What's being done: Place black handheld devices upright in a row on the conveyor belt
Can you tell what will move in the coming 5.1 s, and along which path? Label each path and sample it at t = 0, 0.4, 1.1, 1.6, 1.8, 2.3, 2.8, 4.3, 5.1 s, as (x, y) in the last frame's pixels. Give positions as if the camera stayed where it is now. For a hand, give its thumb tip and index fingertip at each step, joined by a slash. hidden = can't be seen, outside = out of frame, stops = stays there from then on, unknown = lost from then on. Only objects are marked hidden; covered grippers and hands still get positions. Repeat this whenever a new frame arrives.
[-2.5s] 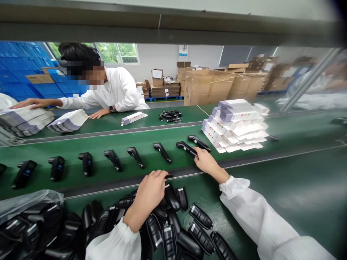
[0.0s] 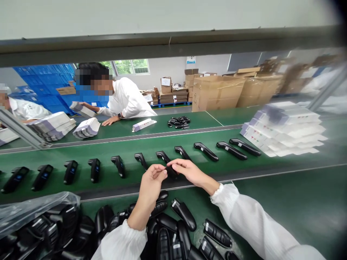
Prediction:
black handheld device: (171, 170) (172, 158) (305, 144) stops
black handheld device: (184, 214) (186, 214) (165, 183) (166, 159) (168, 157) (282, 147) stops
black handheld device: hidden hidden hidden (183, 189) (177, 183) (155, 177) (165, 161) (188, 159) (188, 159)
black handheld device: hidden hidden hidden hidden hidden hidden (168, 195) (166, 162) (179, 160)
left hand: (168, 170)/(164, 169) (181, 221)/(191, 207) (164, 186)/(169, 176) (177, 201)/(181, 198) (171, 189)/(175, 190) (154, 182)/(154, 179) (160, 197)/(167, 192) (168, 202)/(179, 196) (161, 195)/(166, 192)
right hand: (172, 166)/(166, 166) (180, 166)/(174, 159) (166, 180)/(161, 175) (177, 166)/(174, 159) (177, 163)/(177, 159) (160, 176)/(155, 172) (172, 166)/(172, 161) (172, 167)/(167, 164) (179, 152)/(180, 155)

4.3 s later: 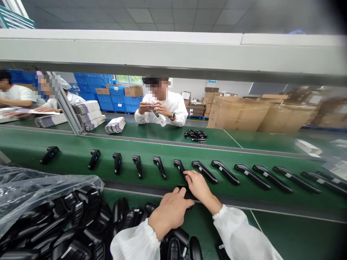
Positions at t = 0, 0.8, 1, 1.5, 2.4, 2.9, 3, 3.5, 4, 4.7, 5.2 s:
black handheld device: (204, 172) (204, 172) (213, 172) (312, 176) stops
black handheld device: (182, 170) (196, 171) (200, 171) (205, 167) (255, 168) stops
black handheld device: hidden (179, 195) (176, 191) (192, 183) (211, 170) (207, 164) (234, 168) (234, 168) (234, 168) (236, 166) (292, 172)
black handheld device: hidden hidden hidden hidden hidden (223, 217) (209, 206) (213, 178) (212, 165) (233, 171) (233, 171)
black handheld device: hidden hidden hidden hidden hidden hidden hidden hidden hidden (199, 203) (201, 170)
left hand: (181, 210)/(193, 208) (177, 201)/(181, 199) (178, 196)/(180, 196) (184, 183)/(182, 189) (223, 242)/(218, 220) (203, 220)/(208, 211) (188, 205)/(191, 192) (176, 199)/(175, 189) unknown
right hand: (188, 176)/(182, 173) (198, 163)/(198, 166) (209, 167)/(208, 167) (212, 176)/(209, 168) (203, 175)/(198, 171) (208, 169)/(207, 164) (204, 179)/(196, 170) (195, 184)/(188, 180) (206, 171)/(204, 166) (224, 170)/(223, 162) (203, 179)/(200, 176)

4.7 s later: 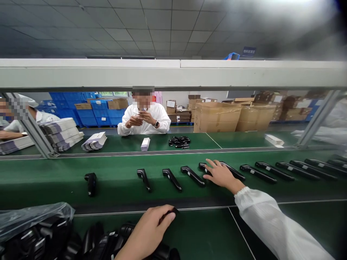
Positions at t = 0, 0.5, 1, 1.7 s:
black handheld device: (207, 170) (221, 171) stops
black handheld device: (169, 214) (179, 179) (182, 173) (194, 174)
black handheld device: hidden hidden (174, 242) (165, 206)
left hand: (174, 211)/(177, 210) (182, 254)/(178, 229) outside/(184, 236) (157, 202)/(162, 202)
right hand: (204, 174)/(203, 166) (183, 187)/(181, 184) (187, 178)/(185, 170) (162, 207)/(158, 204)

